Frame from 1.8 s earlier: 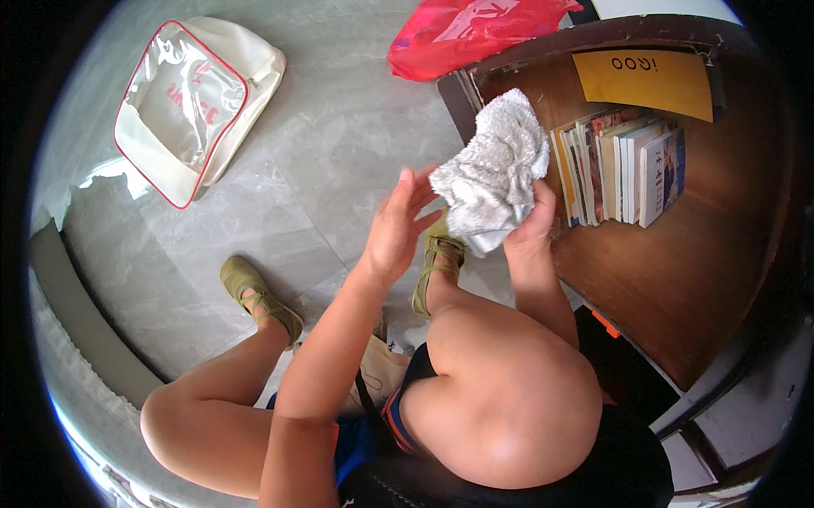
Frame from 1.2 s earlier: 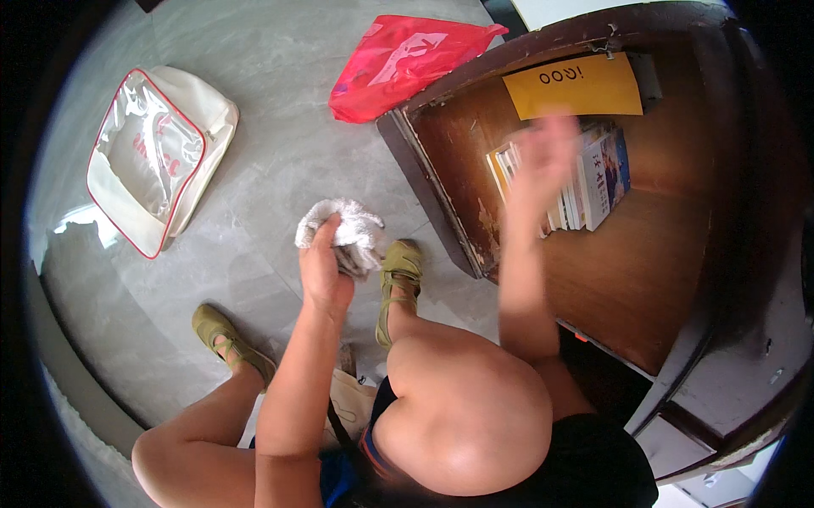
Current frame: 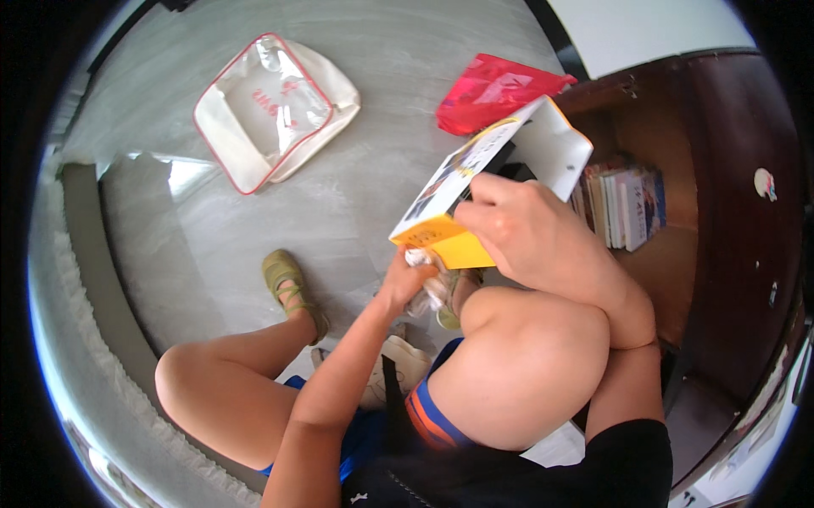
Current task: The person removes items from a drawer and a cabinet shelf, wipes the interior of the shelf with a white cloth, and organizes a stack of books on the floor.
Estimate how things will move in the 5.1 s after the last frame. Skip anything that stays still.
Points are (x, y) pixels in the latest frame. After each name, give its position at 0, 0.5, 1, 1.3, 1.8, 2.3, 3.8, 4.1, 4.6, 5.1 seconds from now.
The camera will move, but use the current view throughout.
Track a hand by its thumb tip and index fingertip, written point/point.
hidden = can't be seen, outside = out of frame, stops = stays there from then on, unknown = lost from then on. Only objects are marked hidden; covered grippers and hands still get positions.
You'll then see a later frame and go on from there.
white cloth: (427, 273) (394, 251) (411, 247) (454, 203) (568, 134) (587, 141) (607, 148) (589, 149) (531, 162) (545, 229)
yellow and white paper bag: (490, 178) (403, 70) (400, 104) stops
left hand: (434, 263)/(424, 240) (393, 237)/(378, 212) (402, 237)/(405, 232) (444, 207)/(448, 206) (481, 198)/(483, 191) (467, 234)/(468, 223) (487, 299)/(487, 291) (492, 292)/(496, 281) (494, 297)/(497, 286) (492, 266)/(491, 254)
right hand: (477, 229)/(476, 222) (418, 103)/(419, 105) (523, 209)/(523, 198) (440, 253)/(438, 203) (559, 130)/(573, 125) (573, 127)/(593, 123) (617, 154)/(605, 134) (596, 160)/(589, 142) (543, 179)/(535, 156) (544, 236)/(545, 224)

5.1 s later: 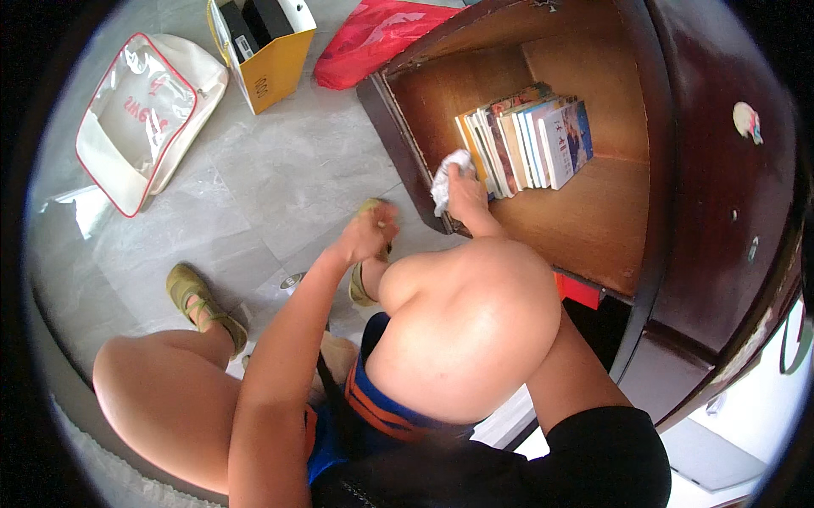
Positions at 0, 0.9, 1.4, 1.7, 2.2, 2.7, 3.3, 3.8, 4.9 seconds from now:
stack of books: (525, 142) (520, 146) (529, 144) (523, 136) (538, 142) (537, 140) (544, 143) (535, 147) (531, 139)
blue and white illustrated book: (567, 142) (567, 142) hidden hidden hidden hidden hidden hidden (567, 123)
left hand: (396, 230)/(394, 215) (460, 145)/(463, 144) (488, 136)/(477, 106) (528, 153)/(515, 119) (486, 127)/(468, 113) (523, 137)/(512, 121) (497, 130)/(477, 117) (516, 126)/(515, 133) (509, 113)/(485, 124)
right hand: (452, 185)/(451, 171) (505, 127)/(511, 106) (525, 135)/(528, 126) (533, 128)/(533, 110) (549, 135)/(536, 116) (559, 138)/(542, 122) (554, 135)/(539, 122) (535, 130)/(524, 114) (572, 104)/(570, 116)

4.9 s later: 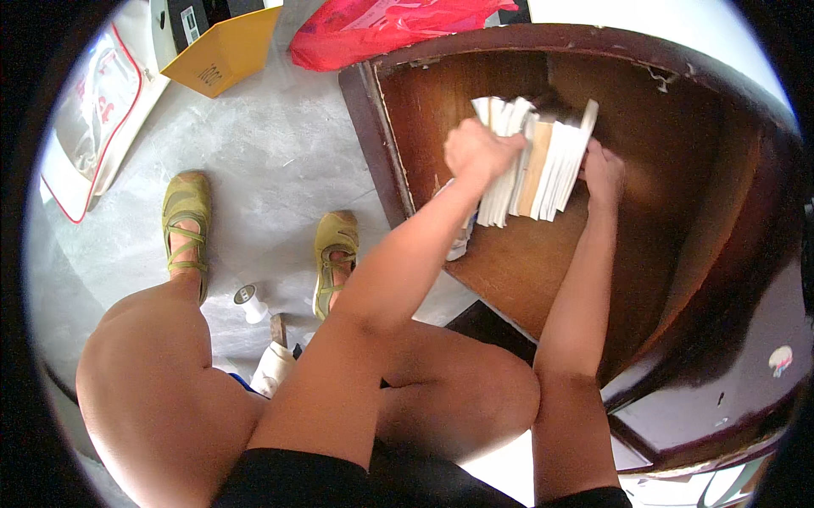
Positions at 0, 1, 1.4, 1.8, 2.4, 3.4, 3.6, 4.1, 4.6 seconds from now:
white cloth: (459, 239) (459, 239) (459, 239) (459, 239) (468, 163) (426, 146) (510, 153) (530, 99) (553, 171)
stack of books: (532, 159) (334, 164) (207, 231) stops
blue and white illustrated book: (579, 155) (320, 171) (190, 241) (185, 246) stops
pink illustrated book: hidden (336, 254) (215, 328) (210, 314) stops
left hand: (520, 138)/(487, 141) (238, 145)/(280, 136) (124, 233)/(147, 217) (122, 248)/(141, 234) unknown
right hand: (591, 137)/(583, 146) (463, 100)/(435, 106) (302, 143)/(302, 136) (346, 200)/(352, 170) (468, 166)/(474, 163) (404, 156)/(414, 131) (499, 143)/(505, 142) (526, 94)/(532, 85) (552, 168)/(556, 156)

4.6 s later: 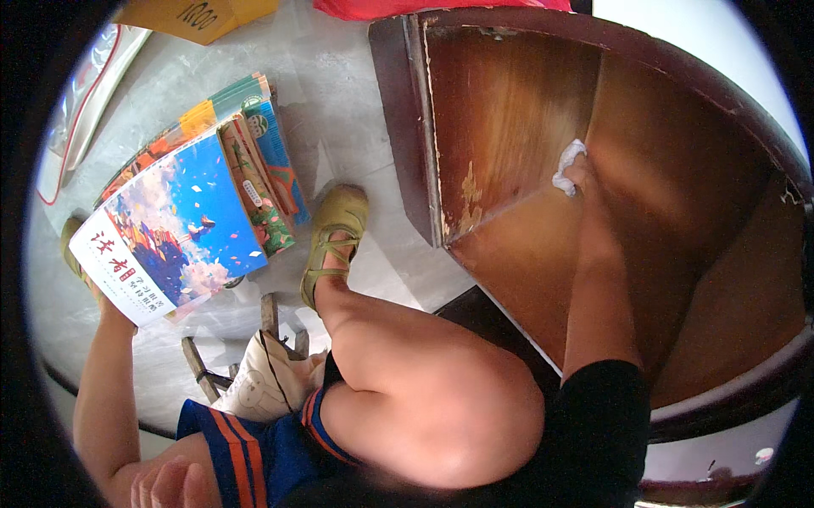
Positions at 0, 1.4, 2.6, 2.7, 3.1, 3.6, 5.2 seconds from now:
white cloth: (570, 166) (365, 248) (344, 244) stops
blue and white illustrated book: (168, 229) (168, 229) (68, 304) (51, 301) (208, 256) (227, 168) (180, 169)
pink illustrated book: (185, 322) (185, 322) (185, 322) (185, 322) (174, 231) (173, 236) (137, 262)
left hand: (93, 251)/(114, 218) outside/(135, 506) (85, 325)/(53, 281) (80, 323)/(63, 270) (189, 282)/(182, 264) (197, 290)/(178, 284) (131, 371)/(85, 305)
right hand: (570, 164)/(576, 152) (346, 346)/(348, 301) (65, 337)/(70, 171) unknown

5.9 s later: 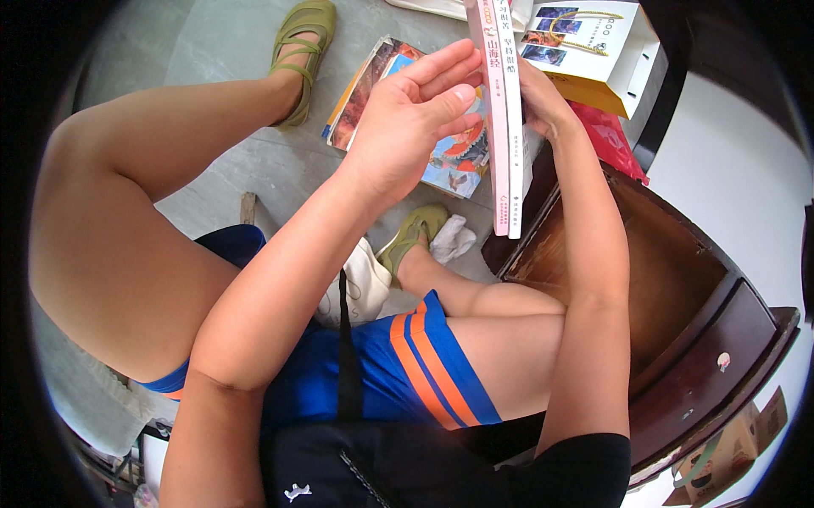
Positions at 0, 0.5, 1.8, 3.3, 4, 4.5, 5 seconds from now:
blue and white illustrated book: (511, 114) (507, 114) (547, 160) (459, 91) (494, 148) (423, 133) (399, 159)
pink illustrated book: (493, 121) (480, 113) (428, 99) (406, 53) (457, 178) hidden hidden
left hand: (473, 90)/(471, 45) (500, 98)/(484, 57) (376, 156)/(380, 93) (411, 92)/(385, 82) (505, 219)/(478, 181) (434, 172)/(432, 166) (392, 185)/(389, 176)
right hand: (500, 46)/(480, 56) (534, 49)/(498, 55) (564, 117)/(531, 117) (511, 67)/(502, 77) (530, 89)/(516, 100) (447, 75)/(448, 75) (425, 92)/(423, 108)

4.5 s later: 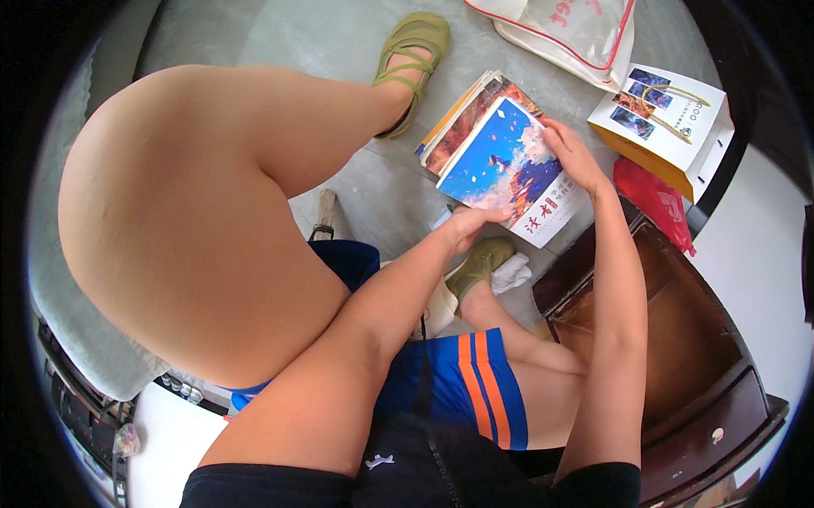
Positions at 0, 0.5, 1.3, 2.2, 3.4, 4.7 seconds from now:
stack of books: (471, 127) (471, 127) (471, 127) (471, 127) (471, 127) (504, 154)
blue and white illustrated book: (513, 171) (484, 190) (606, 250) (547, 211) (543, 207) (558, 290)
pink illustrated book: hidden hidden (603, 241) (547, 199) (544, 182) (541, 246)
light blue book: hidden hidden (625, 250) (556, 187) (563, 171) (551, 227)
left hand: (516, 212)/(512, 203) (474, 215)/(470, 203) (578, 254)/(603, 166) (505, 156)/(545, 116) (590, 158)/(591, 140) (499, 112)/(489, 95)
right hand: (548, 124)/(544, 120) (523, 134)/(513, 144) (624, 207)/(607, 170) (553, 231)/(569, 202) (530, 223)/(550, 212) (558, 320)/(569, 296)

